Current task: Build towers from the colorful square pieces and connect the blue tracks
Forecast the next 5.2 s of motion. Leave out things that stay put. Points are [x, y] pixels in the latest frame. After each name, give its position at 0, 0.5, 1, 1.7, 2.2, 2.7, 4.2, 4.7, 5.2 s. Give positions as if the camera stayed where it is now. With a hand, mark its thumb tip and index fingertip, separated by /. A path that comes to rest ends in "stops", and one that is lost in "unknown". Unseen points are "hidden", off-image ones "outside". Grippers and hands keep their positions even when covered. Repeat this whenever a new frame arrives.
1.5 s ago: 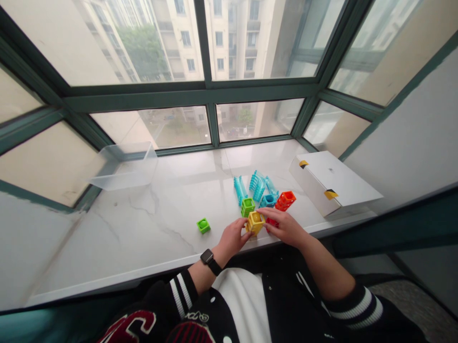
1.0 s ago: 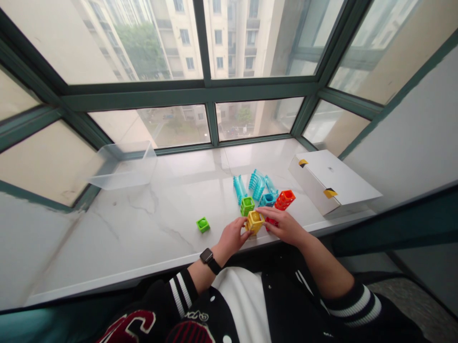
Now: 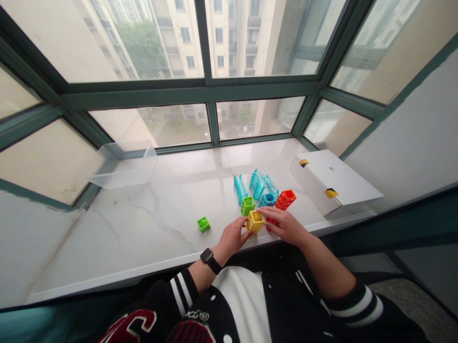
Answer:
green square piece: [203, 224] [203, 224] [202, 224] [209, 218] [230, 221] [234, 218] [249, 199] stops
left hand: [250, 232]/[252, 221] [215, 224]/[212, 212] [204, 229]/[199, 222] [204, 222]/[207, 218] [229, 225]/[230, 219] [236, 224]/[231, 211] [248, 211]/[246, 202] stops
right hand: [266, 222]/[256, 210] [266, 223]/[256, 210] [266, 223]/[255, 210] [264, 220]/[258, 205] [240, 230]/[235, 211] [239, 227]/[236, 207] [257, 202]/[249, 192] stops

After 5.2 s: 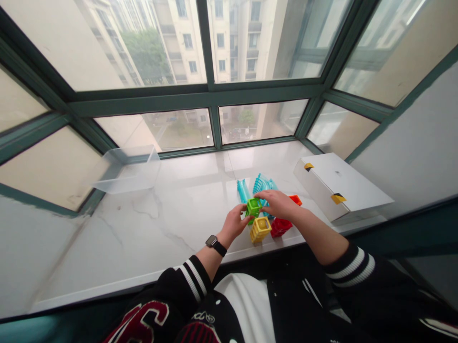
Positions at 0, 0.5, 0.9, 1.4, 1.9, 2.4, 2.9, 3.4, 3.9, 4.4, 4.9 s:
left hand: [252, 217]/[250, 207] [249, 218]/[247, 207] [213, 227]/[214, 222] [212, 229]/[214, 224] [210, 230]/[214, 223] [212, 229]/[215, 222] [213, 233]/[215, 222] [213, 230]/[216, 222] stops
right hand: [262, 209]/[253, 200] [261, 209]/[253, 199] [262, 209]/[253, 199] [270, 199]/[256, 189] [222, 247]/[208, 238] [226, 246]/[219, 233] [226, 246]/[219, 231] [228, 242]/[220, 230] [228, 242]/[220, 230] [243, 225]/[234, 220] [266, 230]/[253, 219]

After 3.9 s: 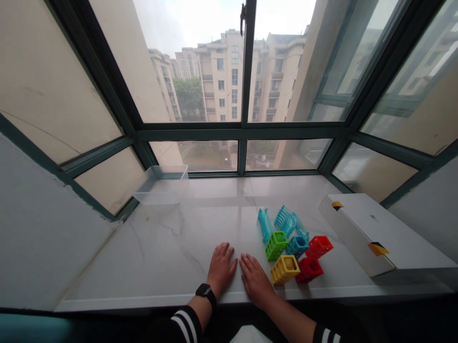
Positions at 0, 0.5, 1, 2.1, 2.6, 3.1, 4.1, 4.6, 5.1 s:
yellow square piece: [289, 265] [288, 263] [287, 262] [256, 267] hidden hidden hidden hidden [259, 273]
yellow square piece: [284, 271] [284, 270] [283, 270] [246, 267] [245, 269] [236, 254] [236, 236] stops
yellow square piece: [280, 275] [280, 275] [280, 276] [235, 266] [236, 268] [232, 264] [222, 258] [214, 247] [215, 243]
yellow square piece: [276, 279] [276, 279] [277, 281] [226, 265] hidden hidden hidden hidden hidden
left hand: [234, 259]/[234, 249] [234, 258]/[234, 248] [235, 258]/[234, 249] [230, 273]/[232, 259] [232, 274]/[235, 261] [230, 258]/[231, 246] [220, 262]/[223, 245] [214, 249]/[217, 237] [210, 257]/[210, 235]
right hand: [245, 275]/[238, 259] [273, 259]/[264, 251] [291, 270]/[278, 254] [250, 274]/[247, 259] [248, 274]/[241, 260] [249, 269]/[239, 255] [247, 252]/[239, 235] [252, 269]/[247, 252] [262, 276]/[257, 260]

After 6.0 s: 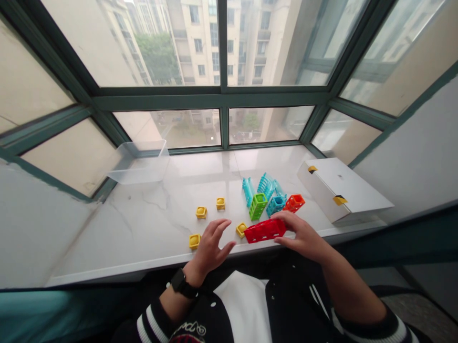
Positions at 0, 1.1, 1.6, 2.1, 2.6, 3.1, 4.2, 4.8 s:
green square piece: [260, 200] [260, 200] [260, 200] [260, 200] [260, 200] hidden [247, 217] [248, 217]
green square piece: [258, 207] [258, 207] [258, 207] [258, 207] [258, 207] hidden [234, 222] [224, 228]
green square piece: [255, 212] [255, 212] [255, 212] [255, 212] [255, 212] hidden [226, 227] [215, 235]
red square piece: [278, 227] [261, 234] [258, 234] [234, 216] [232, 206] stops
red square piece: [265, 231] [224, 222] [222, 220] stops
red square piece: [251, 234] hidden hidden hidden hidden hidden [179, 234] [179, 234]
left hand: [232, 240]/[230, 222] [222, 225]/[222, 213] [221, 226]/[221, 221] [184, 219]/[184, 222] [183, 226]/[185, 222] [186, 223]/[186, 218] [234, 232]/[231, 217] [222, 234]/[218, 226]
right hand: [275, 238]/[271, 220] [259, 241]/[260, 228] [257, 241]/[257, 229] [233, 223]/[235, 212] [232, 208]/[238, 204] [245, 201]/[244, 190] [245, 225]/[245, 213] [249, 223]/[249, 212]

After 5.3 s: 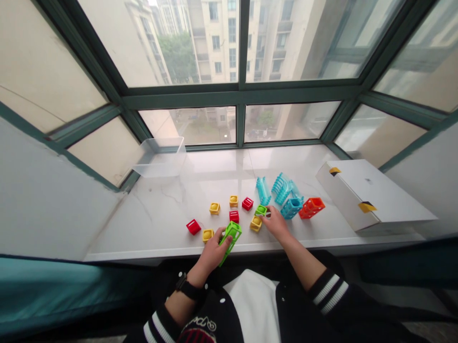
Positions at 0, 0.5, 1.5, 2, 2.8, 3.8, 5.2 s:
green square piece: [234, 231] [236, 232] [246, 223] [236, 210] [223, 218] stops
green square piece: [228, 242] [230, 243] [233, 247] [231, 249] [223, 248] [222, 196] [223, 195]
green square piece: [223, 255] [225, 257] [227, 260] [226, 262] [220, 267] hidden [197, 216]
blue square piece: [296, 203] [296, 203] [296, 203] [296, 203] [296, 203] [296, 203] [264, 211]
blue square piece: [290, 209] [290, 209] [290, 209] [290, 209] [290, 209] [290, 209] [255, 212]
blue square piece: [285, 213] [285, 213] [285, 213] [285, 213] [285, 213] hidden [244, 214]
left hand: [231, 235]/[229, 230] [233, 236]/[232, 231] [233, 235]/[235, 238] [230, 235]/[234, 238] [217, 234]/[226, 242] [229, 197]/[226, 189] [246, 223]/[244, 205]
right hand: [261, 215]/[263, 209] [257, 219]/[259, 212] [249, 228]/[244, 216] [238, 217]/[237, 206] [225, 223]/[223, 215] [288, 227]/[285, 216] [265, 216]/[263, 203]

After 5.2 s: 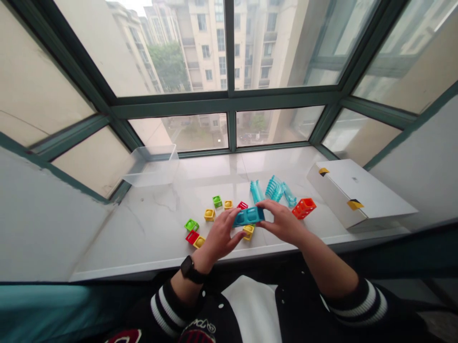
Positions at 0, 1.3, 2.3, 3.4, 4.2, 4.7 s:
yellow square piece: [248, 232] [248, 232] [248, 232] hidden [247, 229] [237, 226]
blue square piece: [258, 214] [235, 219] [237, 215] [237, 215] [237, 215] [229, 215]
blue square piece: [249, 216] hidden [224, 211] stops
blue square piece: [239, 219] [207, 230] hidden hidden [202, 228] [204, 227]
orange square piece: [308, 204] [308, 204] [301, 206] [231, 234] [226, 231] [226, 231]
orange square piece: [302, 210] [302, 210] [296, 211] hidden hidden [213, 244]
orange square piece: [296, 213] [296, 213] [291, 217] [211, 209] stops
left hand: [241, 228]/[238, 211] [203, 220]/[206, 220] [213, 220]/[214, 213] [210, 214]/[211, 204] [225, 241]/[229, 231] [209, 230]/[204, 219]
right hand: [259, 220]/[256, 207] [232, 221]/[227, 216] [302, 210]/[300, 201] [237, 237]/[229, 228] [243, 231]/[239, 221] [231, 228]/[231, 213]

